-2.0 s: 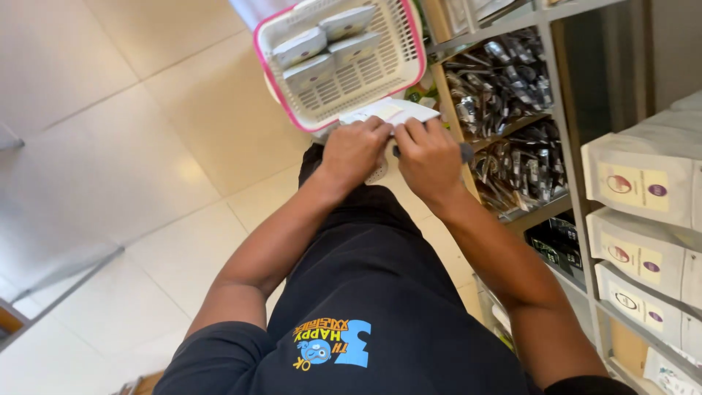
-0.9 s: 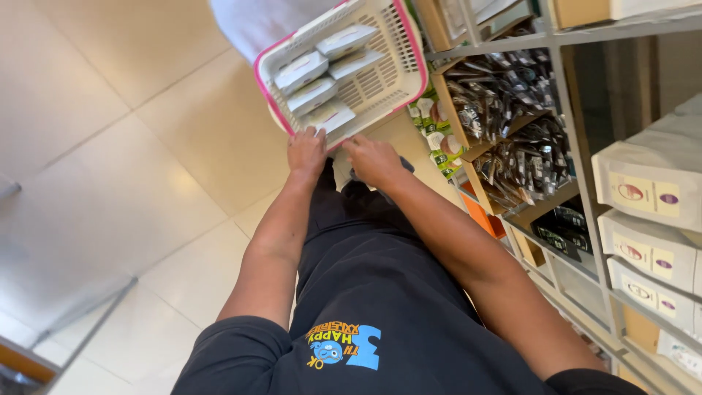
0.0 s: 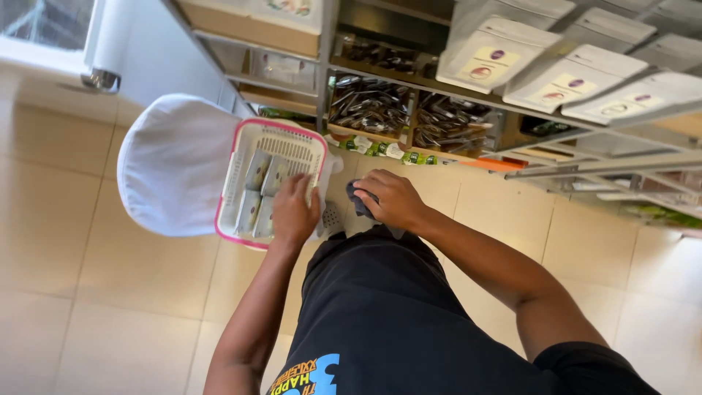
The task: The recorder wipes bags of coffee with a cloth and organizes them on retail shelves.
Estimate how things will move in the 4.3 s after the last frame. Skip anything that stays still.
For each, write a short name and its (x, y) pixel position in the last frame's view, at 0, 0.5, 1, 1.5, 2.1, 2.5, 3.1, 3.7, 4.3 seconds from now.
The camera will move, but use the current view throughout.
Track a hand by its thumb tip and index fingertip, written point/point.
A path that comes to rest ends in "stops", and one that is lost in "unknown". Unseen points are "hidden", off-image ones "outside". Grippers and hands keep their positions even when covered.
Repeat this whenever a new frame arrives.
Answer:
dark gray cloth: (360, 197) (449, 164) (628, 134) (687, 55) (616, 30) (622, 37) (537, 101) (311, 144) (291, 137)
white coffee bag with red emblem: (494, 57) (494, 57) (494, 57) (494, 57) (487, 57) (494, 59) (416, 145) (274, 204) (259, 197)
white coffee bag with red emblem: (521, 11) (521, 11) (521, 11) (521, 11) (474, 17) (476, 17) (399, 104) (283, 183) (290, 174)
left hand: (312, 188)/(304, 174) (425, 149)/(446, 149) (505, 57)/(500, 40) (488, 23)/outside (491, 35)/(486, 29) (500, 34)/(498, 35) (400, 143)/(407, 130) (282, 211)/(277, 198) (270, 202)/(263, 192)
right hand: (359, 195)/(356, 187) (459, 184)/(475, 157) (624, 82)/(636, 94) (621, 24)/(614, 3) (537, 13)/outside (551, 13)/(548, 11) (450, 111)/(452, 110) (281, 176)/(278, 173) (272, 168)/(269, 167)

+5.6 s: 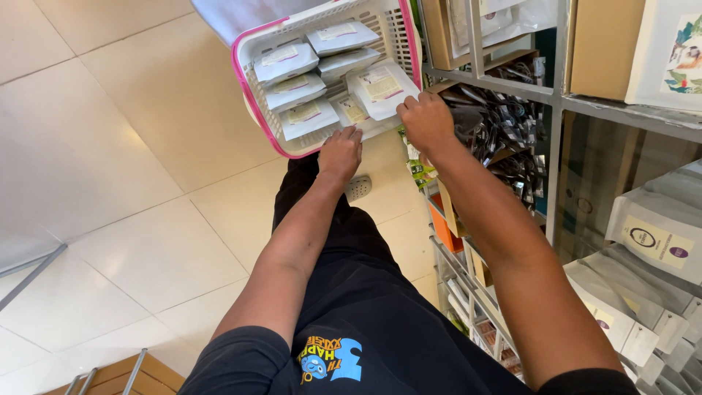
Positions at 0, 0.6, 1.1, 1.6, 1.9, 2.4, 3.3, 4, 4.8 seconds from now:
dark gray cloth: (465, 121) (460, 189) (441, 141) (410, 126) (398, 122) (391, 135) (602, 359) (645, 372) outside
white coffee bag with red emblem: (353, 110) (359, 103) (359, 104) (366, 109) (367, 98) stops
white coffee bag with red emblem: (383, 88) (407, 100) (419, 62) (397, 51) (382, 39) (366, 48) (364, 2) stops
white coffee bag with black ring logo: (656, 237) (656, 237) (656, 237) (656, 237) (656, 237) (656, 237) (656, 237) (656, 237) (681, 216)
left hand: (359, 144)/(359, 133) (348, 137)/(348, 129) (353, 138)/(353, 118) (359, 143)/(361, 124) (355, 135)/(359, 133) (355, 142)/(349, 140) (609, 331)/(610, 324) outside outside
right hand: (410, 118)/(408, 114) (453, 123)/(452, 119) (450, 78)/(453, 78) (415, 66)/(417, 65) (399, 61)/(401, 64) (386, 71)/(397, 62) (642, 369)/(664, 371) outside outside

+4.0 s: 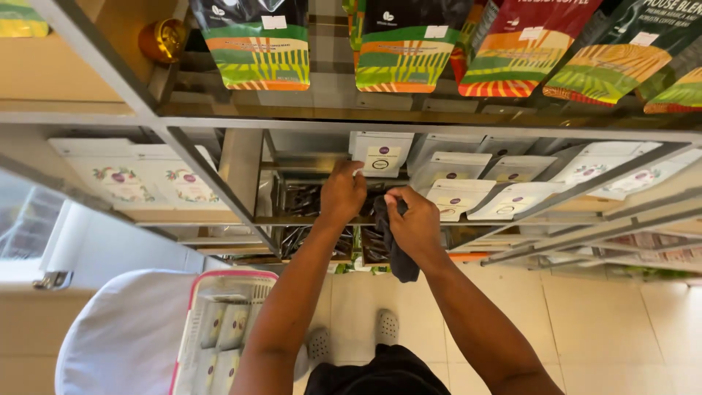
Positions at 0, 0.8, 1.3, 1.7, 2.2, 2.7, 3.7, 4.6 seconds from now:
dark gray cloth: (397, 247) (418, 161) (441, 91) (430, 88) (425, 88) (373, 185) (248, 315) (224, 321)
white coffee bag with black ring logo: (381, 154) (371, 141) (378, 135) (384, 136) (379, 135) (336, 190) (204, 358) (141, 371)
white coffee bag with black ring logo: hidden (367, 100) (360, 91) (364, 97) (356, 98) (321, 153) (240, 297) (217, 300)
left hand: (360, 172)/(361, 163) (362, 120)/(353, 109) (362, 115)/(358, 115) (367, 119)/(365, 118) (362, 121)/(364, 115) (309, 196)/(308, 190) (185, 379)/(180, 371) outside/(115, 394)
right hand: (387, 197)/(391, 192) (387, 125)/(387, 112) (375, 66)/(376, 51) (370, 62)/(371, 50) (371, 77)/(372, 73) (333, 162)/(331, 157) (230, 296)/(231, 293) (202, 309)/(204, 307)

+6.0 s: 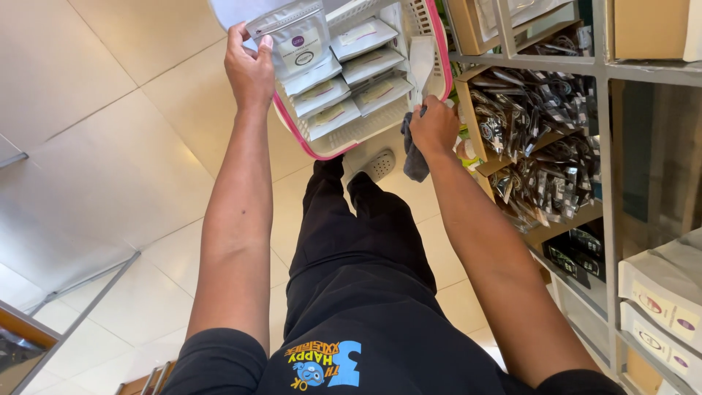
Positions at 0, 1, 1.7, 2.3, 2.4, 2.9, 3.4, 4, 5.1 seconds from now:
dark gray cloth: (415, 150) (440, 144) (489, 239) (679, 346) outside outside outside outside (547, 329)
white coffee bag with black ring logo: (294, 42) outside stops
white coffee bag with black ring logo: (420, 66) (424, 66) (462, 49) stops
white coffee bag with black ring logo: hidden hidden outside outside outside outside outside outside (538, 213)
left hand: (265, 37)/(247, 25) (252, 106)/(228, 87) (469, 207)/(480, 197) outside outside outside outside outside (553, 293)/(566, 299)
right hand: (417, 107)/(424, 109) (441, 97)/(448, 99) (530, 214)/(530, 199) outside outside outside outside outside (586, 301)/(587, 291)

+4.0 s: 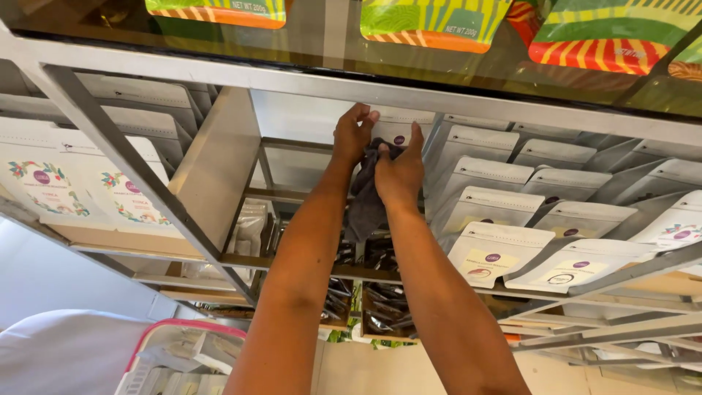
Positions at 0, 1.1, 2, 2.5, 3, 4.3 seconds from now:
dark gray cloth: (366, 200) outside outside outside outside (308, 214)
white coffee bag with black ring logo: (397, 134) (243, 387) outside outside outside outside
left hand: (377, 114)/(371, 114) outside outside outside outside outside
right hand: (384, 148)/(417, 123) outside outside (81, 388)/(89, 372) outside (311, 189)/(308, 170)

